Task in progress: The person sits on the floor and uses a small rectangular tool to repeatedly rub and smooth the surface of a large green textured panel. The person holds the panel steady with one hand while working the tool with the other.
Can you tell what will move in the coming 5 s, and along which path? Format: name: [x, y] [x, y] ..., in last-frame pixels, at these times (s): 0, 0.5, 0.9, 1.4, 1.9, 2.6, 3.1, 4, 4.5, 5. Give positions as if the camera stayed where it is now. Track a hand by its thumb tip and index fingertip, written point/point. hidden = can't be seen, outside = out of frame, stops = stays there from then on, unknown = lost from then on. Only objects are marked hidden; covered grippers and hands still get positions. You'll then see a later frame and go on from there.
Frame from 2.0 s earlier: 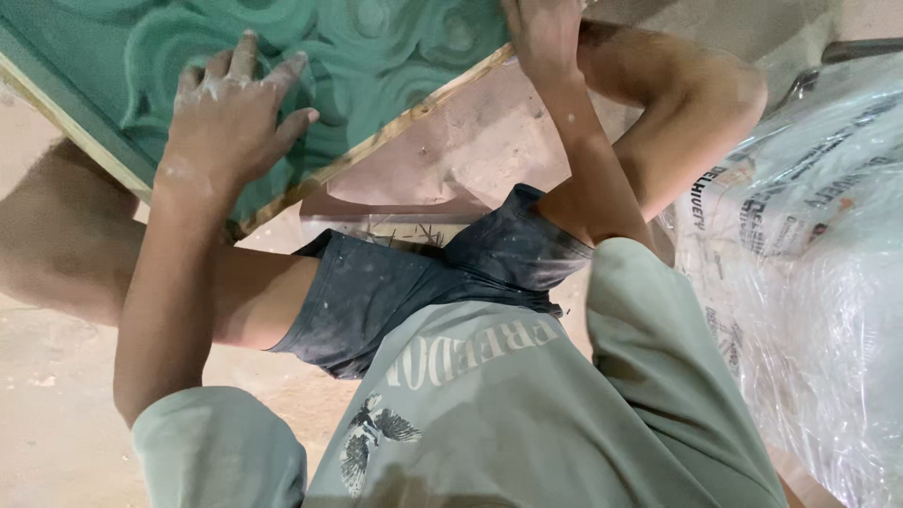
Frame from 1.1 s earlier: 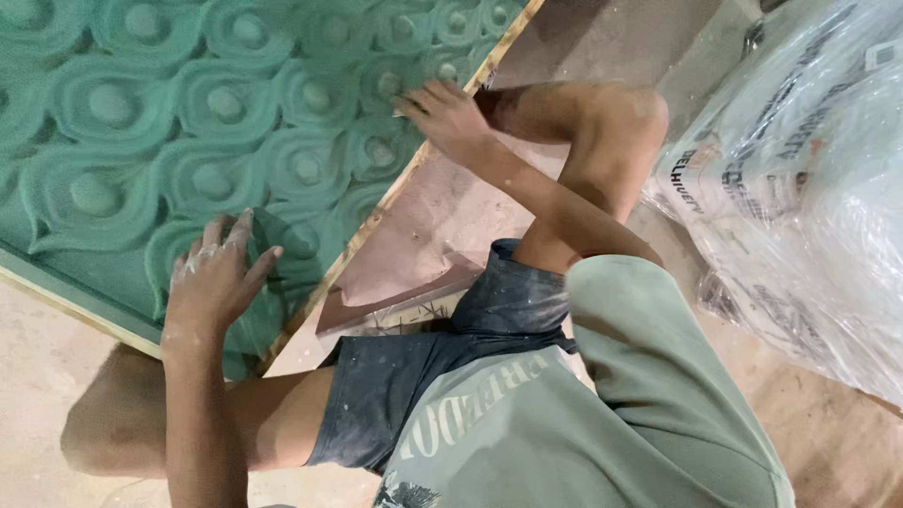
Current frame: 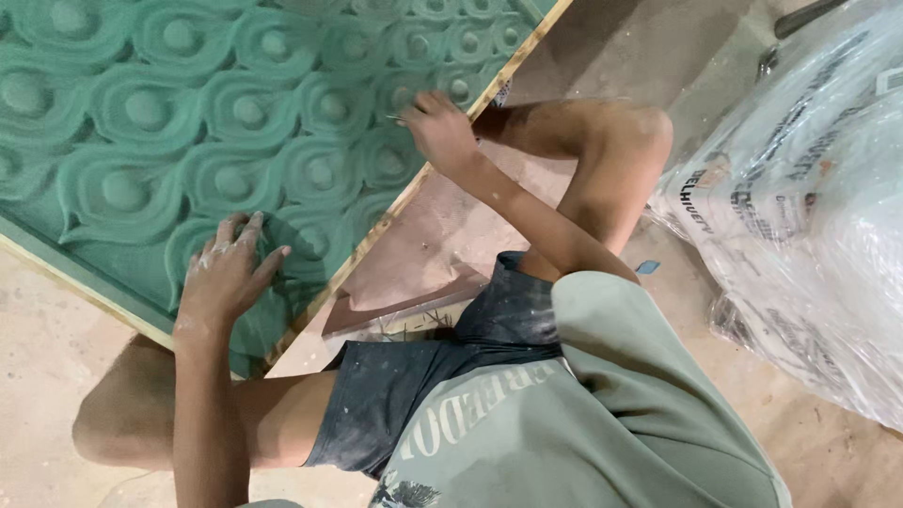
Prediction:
small rectangular sandpaper piece: [401, 119] [387, 109] [385, 110] [410, 121] [418, 116] [408, 119] [387, 121] [393, 138] [397, 148] [405, 146]
right hand: [404, 123]/[404, 118] [396, 127]/[391, 107] [389, 129]/[398, 104] [406, 132]/[394, 110] [449, 124]/[420, 112] [432, 119]/[416, 117] [403, 123]/[390, 118] [413, 101]/[404, 90] [421, 152]/[394, 132] [428, 136]/[405, 132]

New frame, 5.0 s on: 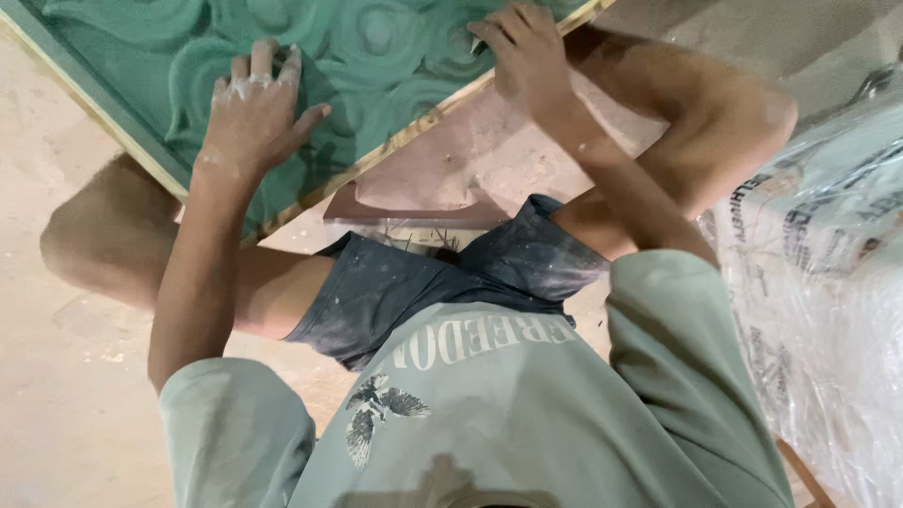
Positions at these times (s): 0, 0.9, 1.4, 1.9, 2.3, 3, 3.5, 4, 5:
small rectangular sandpaper piece: [478, 42] [468, 36] [443, 72] [442, 85] [435, 64] [427, 48] [448, 82] [448, 83] [466, 55]
left hand: [320, 114]/[287, 52] [312, 114]/[284, 53] [310, 121]/[283, 62] [319, 127]/[286, 60] [329, 132]/[294, 63] [330, 130]/[294, 64] [328, 136]/[295, 68] [327, 126]/[290, 68] [329, 133]/[297, 75]
right hand: [509, 39]/[485, 24] [472, 36]/[462, 36] [461, 90]/[452, 57] [454, 109]/[447, 68] [453, 100]/[445, 61] [449, 86]/[434, 47] [467, 95]/[453, 68] [479, 100]/[447, 79] [460, 59]/[466, 35]

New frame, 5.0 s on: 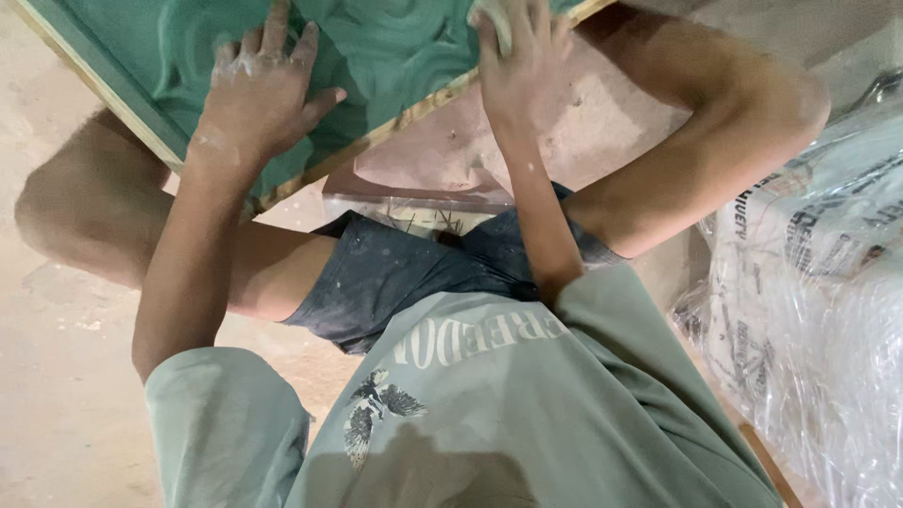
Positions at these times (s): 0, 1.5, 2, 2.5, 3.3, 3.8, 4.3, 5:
small rectangular sandpaper piece: [491, 23] hidden [510, 41] [520, 28] [533, 20] [523, 25] [517, 39] [448, 45]
right hand: [483, 27]/outside [522, 35]/[518, 8] [517, 69]/[520, 23] [552, 51]/[543, 14] [562, 26]/[543, 3] [555, 19]/[543, 7] [525, 64]/[508, 30] [481, 77]/[450, 59]

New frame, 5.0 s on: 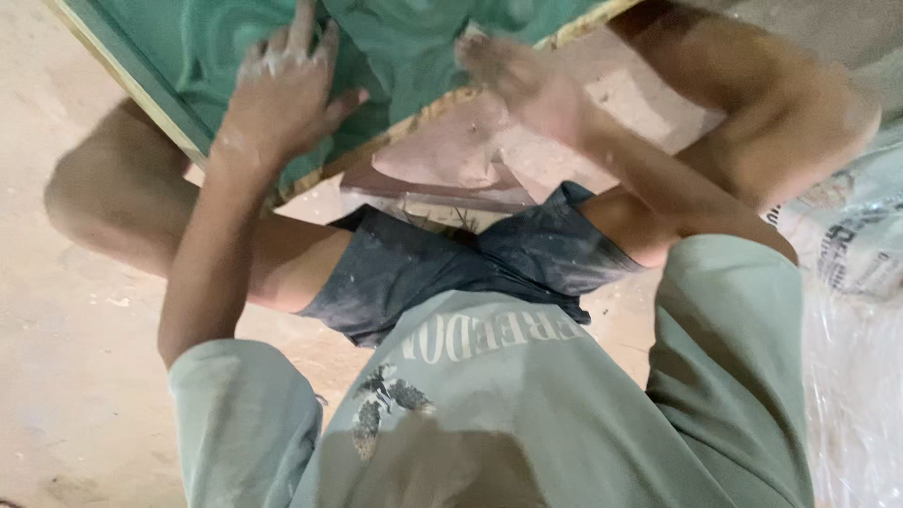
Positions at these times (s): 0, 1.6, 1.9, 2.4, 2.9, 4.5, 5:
right hand: [505, 72]/[474, 52] [446, 98]/[433, 73] [427, 109]/[409, 77] [428, 113]/[408, 83] [456, 79]/[424, 69] outside unknown

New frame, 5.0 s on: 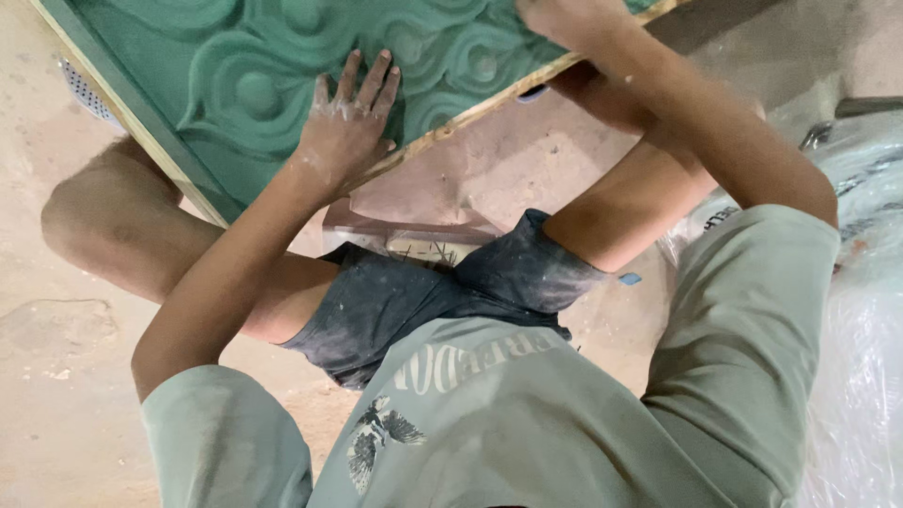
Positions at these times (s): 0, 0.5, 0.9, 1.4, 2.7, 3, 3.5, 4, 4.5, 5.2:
small rectangular sandpaper piece: hidden hidden [508, 26] outside outside [510, 46] [558, 37] [561, 12] [550, 11] [539, 13]
left hand: [389, 148]/[391, 70] [389, 151]/[391, 73] [394, 163]/[387, 81] [392, 156]/[383, 76] [375, 151]/[375, 77] [373, 152]/[377, 78] [375, 157]/[376, 83] [380, 159]/[376, 81] [379, 156]/[379, 78] [377, 151]/[382, 76]

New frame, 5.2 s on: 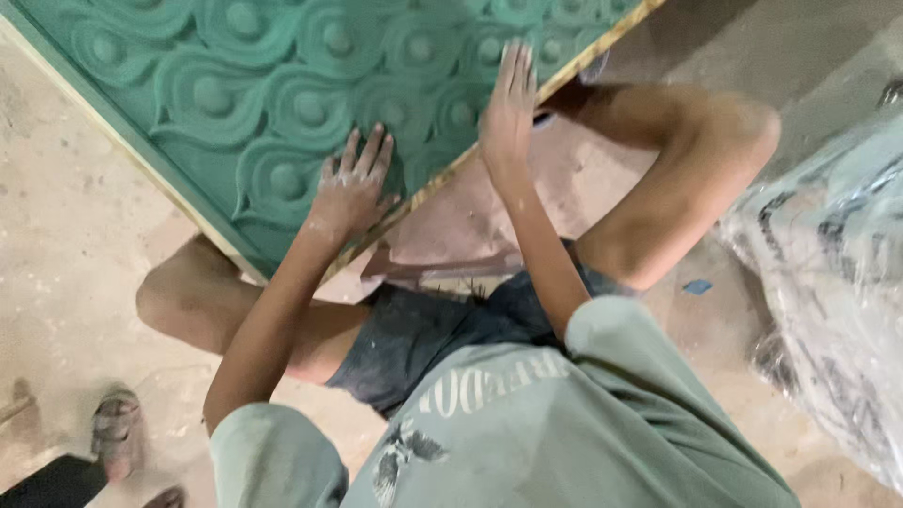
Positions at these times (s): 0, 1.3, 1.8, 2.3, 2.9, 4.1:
small rectangular sandpaper piece: [516, 51] [527, 47] hidden hidden hidden [568, 74]
right hand: [513, 80]/[523, 14] [531, 87]/[532, 31] [521, 84]/[529, 30] [530, 94]/[524, 47] [562, 108]/[570, 72] [583, 94]/[581, 67]

